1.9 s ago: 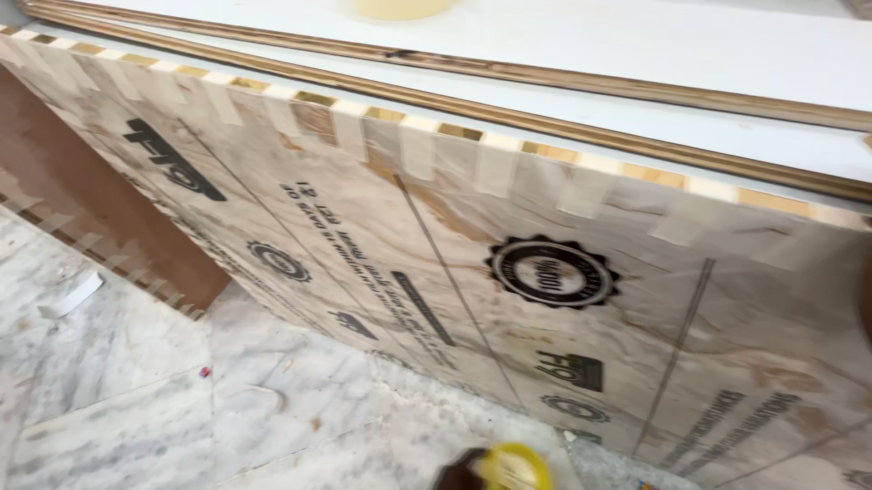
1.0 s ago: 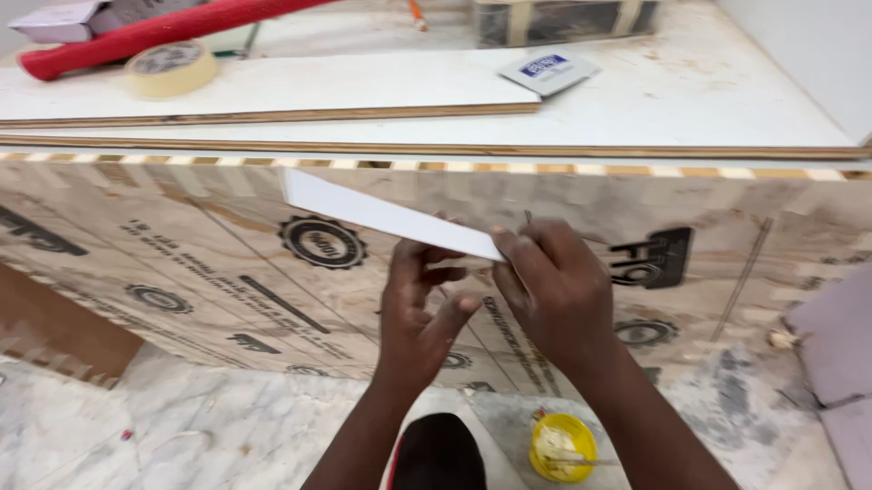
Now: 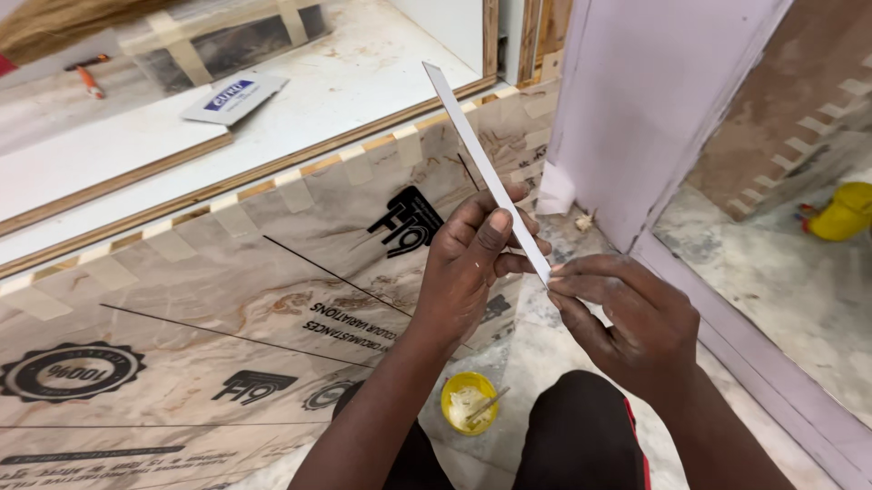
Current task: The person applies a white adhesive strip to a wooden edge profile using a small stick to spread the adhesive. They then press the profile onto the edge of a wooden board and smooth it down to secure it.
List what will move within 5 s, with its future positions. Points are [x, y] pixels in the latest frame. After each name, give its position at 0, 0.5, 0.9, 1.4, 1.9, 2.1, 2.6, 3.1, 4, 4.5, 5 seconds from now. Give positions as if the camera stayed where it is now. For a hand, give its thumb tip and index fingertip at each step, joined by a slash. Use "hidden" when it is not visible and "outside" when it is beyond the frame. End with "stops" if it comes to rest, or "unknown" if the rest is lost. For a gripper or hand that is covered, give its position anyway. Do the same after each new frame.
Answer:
long edge profile strip: [488, 174] [484, 175] [452, 189] [434, 196] [453, 219] [445, 231] [436, 234] [476, 273] [504, 367] [481, 321] [467, 324]
white backing film: [488, 174] [485, 174] [455, 187] [439, 194] [461, 225] [452, 235] [445, 235] [478, 265] [601, 144] [661, 255] [581, 318]
left hand: [501, 211]/[525, 193] [501, 223]/[520, 196] [464, 236]/[486, 211] [449, 246]/[468, 220] [451, 266]/[483, 242] [445, 279]/[480, 253] [439, 285]/[476, 255] [462, 316]/[503, 300] [471, 401]/[519, 402] [457, 373]/[501, 357] [451, 373]/[471, 347]
right hand: [551, 294]/[563, 283] [553, 309]/[556, 293] [514, 314]/[518, 298] [499, 317]/[505, 304] [504, 300]/[517, 295] [507, 288]/[521, 282] [503, 333]/[516, 312] [525, 297]/[535, 291] [676, 43]/[671, 32] [687, 257]/[682, 256] [514, 362]/[521, 346]

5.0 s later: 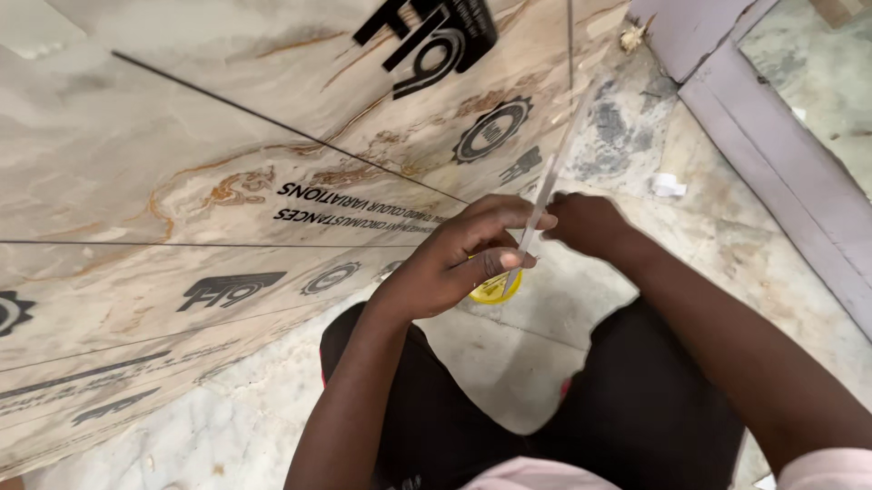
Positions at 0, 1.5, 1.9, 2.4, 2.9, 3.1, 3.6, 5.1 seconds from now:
long edge profile strip: [548, 188] [556, 189] [540, 208] [528, 207] [534, 213] stops
left hand: [522, 257]/[547, 221] [516, 242]/[534, 212] [514, 246]/[522, 231] [508, 243]/[508, 231] [512, 249]/[512, 236] stops
right hand: [549, 237]/[558, 219] [502, 263]/[498, 236] [524, 270]/[514, 260] [539, 261]/[537, 257] [534, 259]/[533, 255] [535, 262]/[537, 260] [555, 265]/[553, 263] [555, 248]/[549, 246]

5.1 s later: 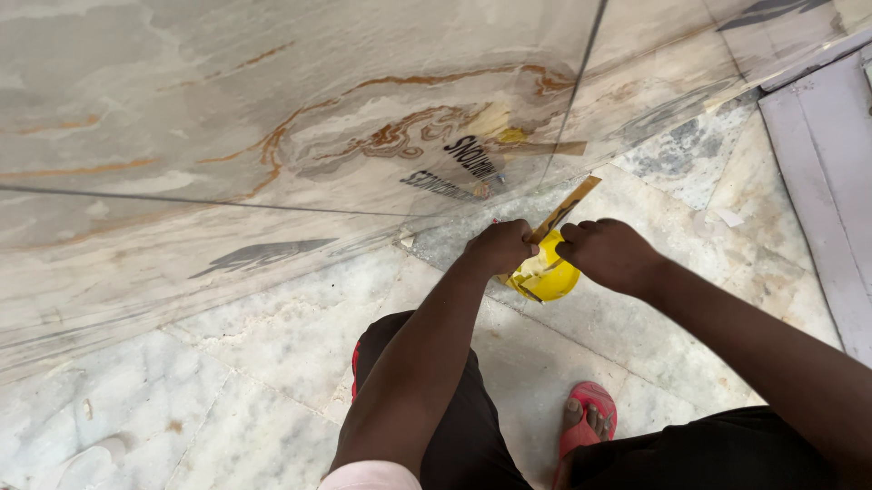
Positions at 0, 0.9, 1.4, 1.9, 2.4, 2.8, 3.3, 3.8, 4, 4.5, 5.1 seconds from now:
long edge profile strip: [555, 219] [549, 219] [546, 219] [544, 215] [577, 233] [666, 265] [718, 267] [737, 272] [743, 280] [749, 283] [745, 291]
small spreader stick: hidden hidden hidden [543, 273] [671, 282] [753, 257] [784, 260] [779, 278] [796, 276] outside outside
left hand: [536, 252]/[525, 242] [534, 253]/[523, 245] [532, 252]/[520, 242] [524, 248]/[515, 243] [561, 258]/[573, 256] [645, 297]/[663, 264] [702, 308]/[711, 259] [715, 314]/[727, 263] [712, 320]/[729, 264] [708, 322]/[736, 269] [704, 332]/[731, 282]
right hand: [583, 258]/[575, 254] [542, 268]/[546, 265] [533, 261]/[540, 262] [555, 260]/[559, 259] [708, 274]/[699, 274] [822, 272]/[807, 266] [840, 294]/[828, 280] [783, 310]/[818, 309] [812, 305]/[843, 299] outside outside

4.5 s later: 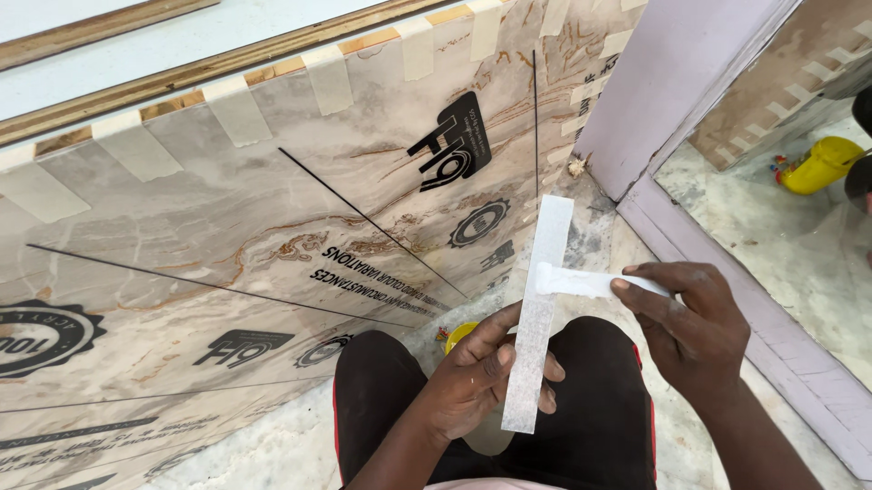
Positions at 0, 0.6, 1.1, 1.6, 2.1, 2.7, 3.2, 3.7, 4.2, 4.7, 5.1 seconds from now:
small spreader stick: [597, 284] [645, 222] [609, 243] [619, 244] [602, 248] [619, 257] [616, 257] [619, 212] [627, 231] [625, 231] [622, 257]
right hand: [620, 295]/[617, 283] [659, 237]/[660, 229] [649, 244]/[634, 232] [647, 267]/[663, 240] [624, 261]/[636, 247] [642, 275]/[653, 251] [636, 272]/[646, 252] [638, 232]/[651, 206] [642, 251]/[651, 231] [640, 248]/[651, 230] [660, 280]/[645, 255]

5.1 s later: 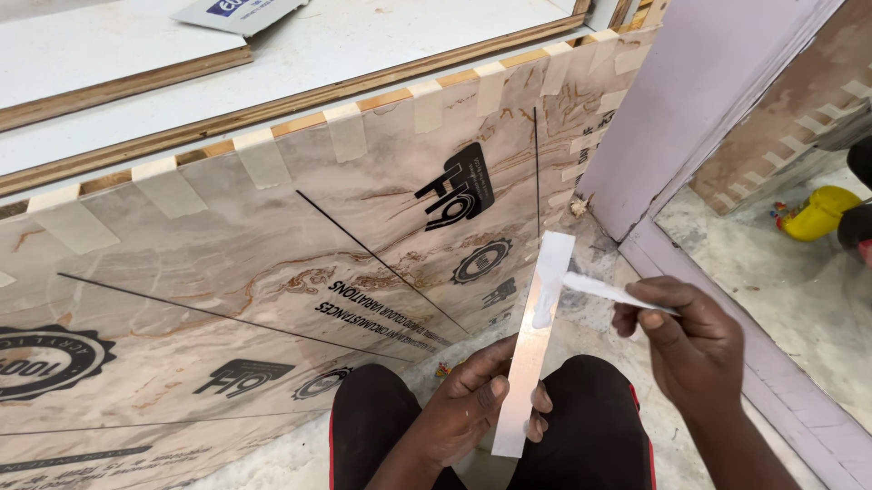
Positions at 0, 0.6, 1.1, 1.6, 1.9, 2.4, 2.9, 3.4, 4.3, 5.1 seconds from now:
long edge profile strip: [533, 344] [527, 338] [533, 338] [530, 325] [519, 312] [528, 309] [523, 294] [519, 283] [525, 281] [567, 228]
small spreader stick: [613, 293] [563, 325] [563, 293] [561, 289] [562, 329] [565, 241] [541, 318] [557, 321] [531, 307] [679, 267]
left hand: [500, 380]/[530, 338] [498, 371]/[529, 330] [504, 377]/[535, 331] [504, 366]/[540, 346] [490, 354]/[527, 334] [503, 356]/[532, 331] [499, 343]/[528, 321] [490, 334]/[519, 296] [495, 330]/[525, 305] [549, 291]/[576, 274]
right hand: [649, 315]/[634, 291] [601, 355]/[588, 325] [603, 324]/[590, 297] [596, 325]/[580, 293] [604, 357]/[593, 327] [609, 276]/[594, 247] [582, 345]/[565, 317] [587, 350]/[579, 320] [574, 338]/[558, 307] [704, 305]/[662, 288]

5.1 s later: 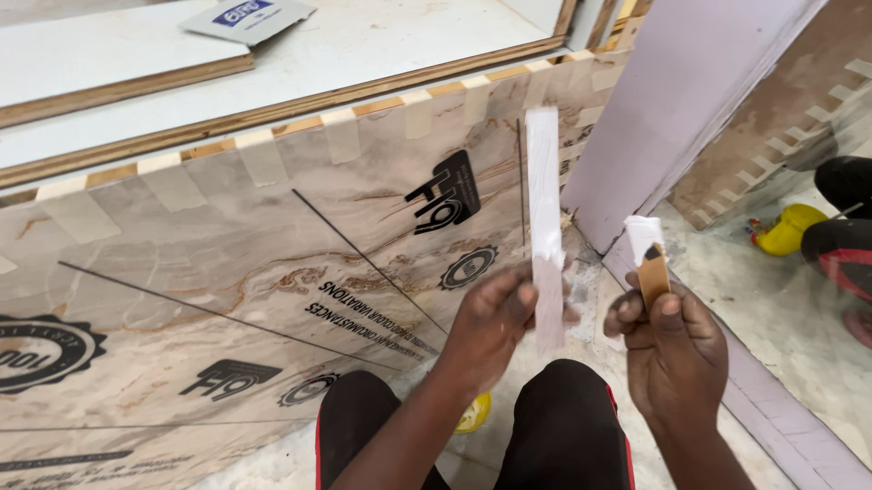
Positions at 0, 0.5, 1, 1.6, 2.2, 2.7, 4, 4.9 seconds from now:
long edge profile strip: [546, 229] [562, 146] [536, 92] [495, 59] [475, 47] [467, 70] [443, 62] [417, 44]
small spreader stick: [650, 264] [633, 217] [619, 140] [563, 109] [637, 82] [552, 76] [505, 168] [472, 187]
left hand: [531, 286]/[556, 272] [562, 207]/[587, 180] [477, 53]/[493, 18] outside outside outside outside outside
right hand: [673, 298]/[636, 285] [642, 241]/[619, 238] [620, 178]/[603, 172] [575, 158]/[567, 149] [643, 129]/[624, 125] [594, 101]/[606, 104] [523, 183]/[535, 184] [510, 191]/[497, 182]

